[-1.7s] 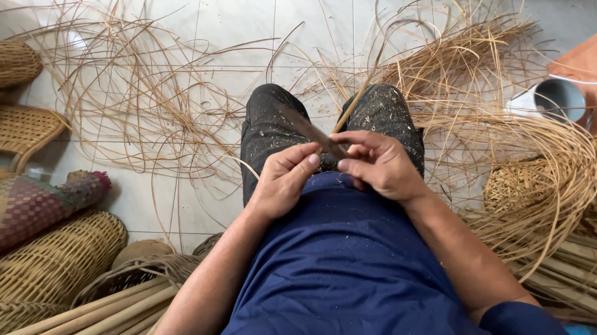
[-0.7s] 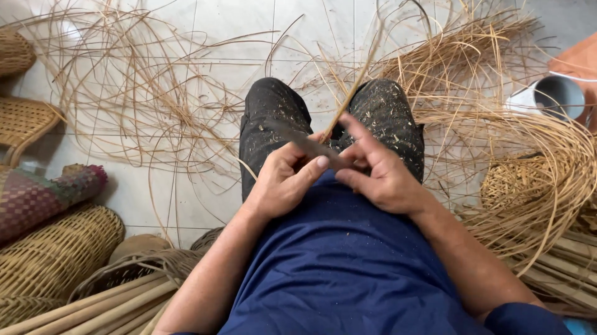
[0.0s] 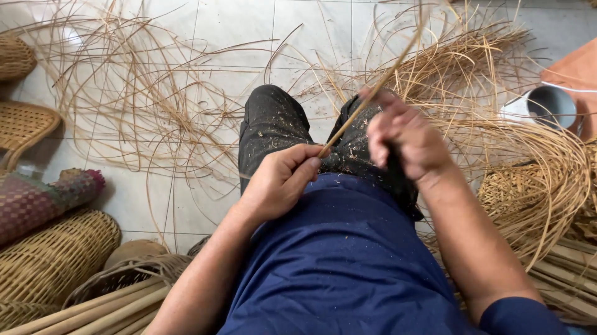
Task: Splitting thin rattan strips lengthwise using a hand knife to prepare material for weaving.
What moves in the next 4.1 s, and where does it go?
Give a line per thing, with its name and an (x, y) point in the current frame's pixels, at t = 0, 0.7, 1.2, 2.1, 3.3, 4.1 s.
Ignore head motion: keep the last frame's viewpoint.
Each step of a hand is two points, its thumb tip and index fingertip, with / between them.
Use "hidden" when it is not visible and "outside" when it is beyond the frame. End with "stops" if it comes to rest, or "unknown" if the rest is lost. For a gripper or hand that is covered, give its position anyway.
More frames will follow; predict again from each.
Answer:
black-handled knife: (384, 102) (326, 160) (326, 150) (324, 157) (324, 149) (321, 162)
long thin rattan strip: (352, 119) (340, 122) (343, 120) (349, 118) (337, 111) (336, 129)
left hand: (315, 163)/(326, 158) (316, 167)/(323, 171) (317, 160)/(321, 175) (325, 160)/(321, 164) (326, 164)/(331, 159) (329, 169)/(339, 168)
right hand: (378, 127)/(360, 93) (339, 176)/(319, 148) (346, 171)/(323, 134) (345, 173)/(324, 140) (335, 167)/(325, 123) (331, 179)/(334, 114)

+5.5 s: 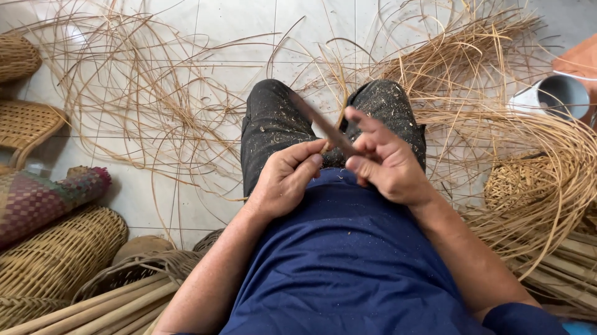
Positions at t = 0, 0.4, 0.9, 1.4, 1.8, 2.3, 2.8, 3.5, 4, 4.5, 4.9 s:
black-handled knife: (340, 140) (321, 151) (337, 147) (373, 115) (325, 164) (324, 167) (383, 104) (337, 144) (334, 138) (323, 145) (335, 134)
long thin rattan strip: (339, 119) (336, 125) (344, 117) (338, 135) (339, 124) (345, 123) (343, 128) (349, 114) (348, 114) stops
left hand: (320, 159)/(330, 148) (322, 162)/(329, 162) (322, 163)/(331, 154) (308, 166)/(313, 171) (311, 162)/(313, 170) (315, 161)/(319, 167) (315, 165)/(317, 168) (315, 155)/(323, 154) (319, 170)/(326, 159) (330, 149)/(335, 155) (321, 149)/(325, 147)
right hand: (347, 163)/(349, 112) (336, 173)/(326, 143) (351, 162)/(332, 133) (379, 144)/(351, 102) (341, 178)/(321, 147) (341, 183)/(322, 150) (380, 124)/(373, 99) (344, 154)/(327, 129) (345, 153)/(332, 118) (335, 164)/(330, 118) (339, 151)/(339, 109)

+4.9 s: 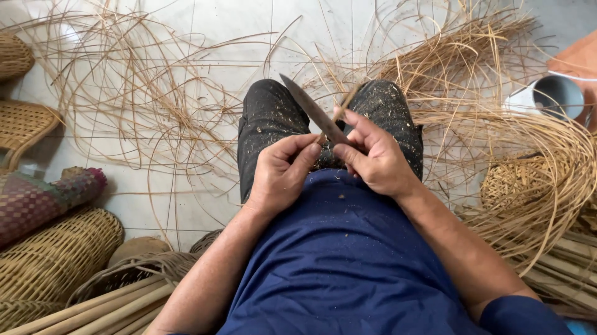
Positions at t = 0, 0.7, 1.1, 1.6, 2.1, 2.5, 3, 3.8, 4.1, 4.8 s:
black-handled knife: (332, 132) (348, 120) (364, 107) (412, 93) (382, 91) (396, 87) (344, 126) (394, 89) (334, 140) (318, 146)
long thin rattan strip: (342, 108) (335, 122) (339, 121) (313, 109) (342, 120) (344, 124) (341, 117) (348, 125) (351, 107) (343, 104)
left hand: (318, 147)/(322, 145) (310, 151)/(315, 149) (313, 152)/(316, 147) (296, 140)/(303, 137) (305, 156)/(310, 157) (308, 160)/(312, 164) (311, 154)/(316, 157) (308, 167)/(313, 170) (313, 161)/(320, 162) (324, 150)/(328, 153)
right hand: (336, 149)/(336, 106) (356, 140)/(350, 110) (360, 132)/(346, 104) (417, 100)/(398, 82) (383, 102)/(369, 79) (391, 105)/(380, 72) (351, 142)/(332, 109) (396, 101)/(385, 76) (346, 153)/(331, 120) (332, 162)/(320, 128)

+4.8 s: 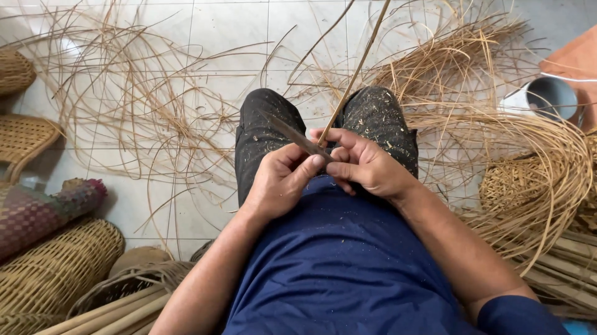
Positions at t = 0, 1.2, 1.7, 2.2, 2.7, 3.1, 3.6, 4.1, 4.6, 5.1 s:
black-handled knife: (315, 152) (418, 81) (400, 90) (400, 78) (411, 79) (380, 92) (372, 88) (371, 102) (328, 143) (320, 147)
long thin rattan strip: (338, 111) (331, 119) (334, 124) (339, 128) (326, 123) (334, 120) (337, 121) (341, 127) (346, 113) (335, 119)
left hand: (320, 156)/(324, 158) (297, 167)/(309, 158) (296, 169)/(304, 164) (302, 171)/(311, 165) (296, 162)/(306, 159) (298, 161)/(306, 159) (303, 163)/(308, 168) (302, 175)/(307, 179) (332, 154)/(337, 144) (323, 156)/(327, 156)
right hand: (329, 167)/(316, 134) (414, 90)/(409, 64) (388, 106)/(367, 87) (397, 90)/(383, 62) (409, 81)/(396, 61) (380, 115)/(370, 79) (379, 108)/(370, 80) (376, 115)/(365, 85) (337, 157)/(325, 126) (331, 166)/(320, 129)

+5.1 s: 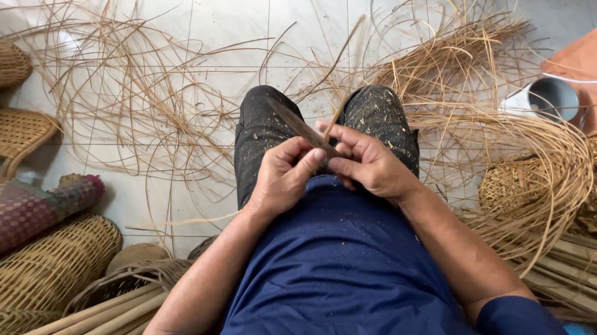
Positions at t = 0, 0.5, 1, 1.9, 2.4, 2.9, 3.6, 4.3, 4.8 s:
black-handled knife: (320, 143) (362, 111) (403, 79) (315, 150) (315, 143) (317, 143) (317, 147) (395, 92) (364, 140)
long thin rattan strip: (337, 114) (324, 117) (336, 122) (343, 113) (332, 119) (332, 119) (337, 114) (341, 125) (329, 122)
left hand: (323, 152)/(327, 152) (307, 151)/(313, 145) (293, 166)/(298, 169) (322, 157)/(328, 158) (317, 152)/(319, 160) (313, 155)/(315, 159) (308, 154)/(316, 156) (298, 165)/(307, 167) (300, 159)/(306, 164)
right hand: (331, 163)/(321, 124) (371, 131)/(357, 104) (399, 92)/(377, 66) (328, 165)/(314, 132) (321, 161)/(314, 139) (325, 159)/(326, 138) (328, 163)/(320, 132) (391, 108)/(381, 82) (365, 145)/(346, 120)

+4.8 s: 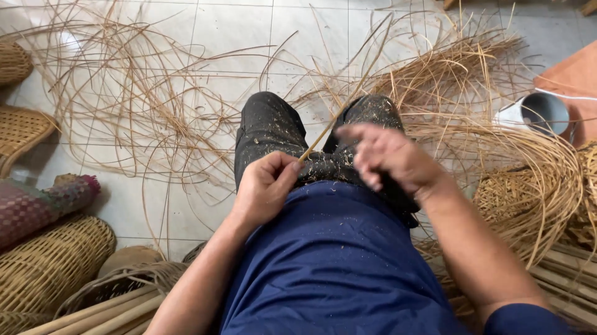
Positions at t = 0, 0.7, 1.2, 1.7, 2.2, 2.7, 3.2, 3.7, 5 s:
black-handled knife: (359, 149) (342, 124) (317, 151) (309, 152) (308, 155) (335, 137) (337, 121) (371, 120) (327, 158)
long thin rattan strip: (326, 131) (329, 137) (338, 120) (326, 112) (327, 114) (333, 109) (324, 137) (341, 132) (343, 131)
left hand: (297, 167)/(303, 171) (304, 169)/(311, 171) (303, 168)/(312, 160) (318, 154)/(323, 166) (321, 157)/(322, 162) (300, 157)/(311, 151) (301, 165)/(313, 158) (305, 173)/(317, 167) (297, 184)/(302, 190)
right hand: (361, 154)/(342, 130) (350, 140)/(336, 119) (329, 165)/(314, 136) (319, 170)/(316, 129) (319, 172)/(310, 134) (338, 153)/(348, 103) (343, 137)/(330, 128) (369, 138)/(356, 102) (340, 171)/(321, 144)

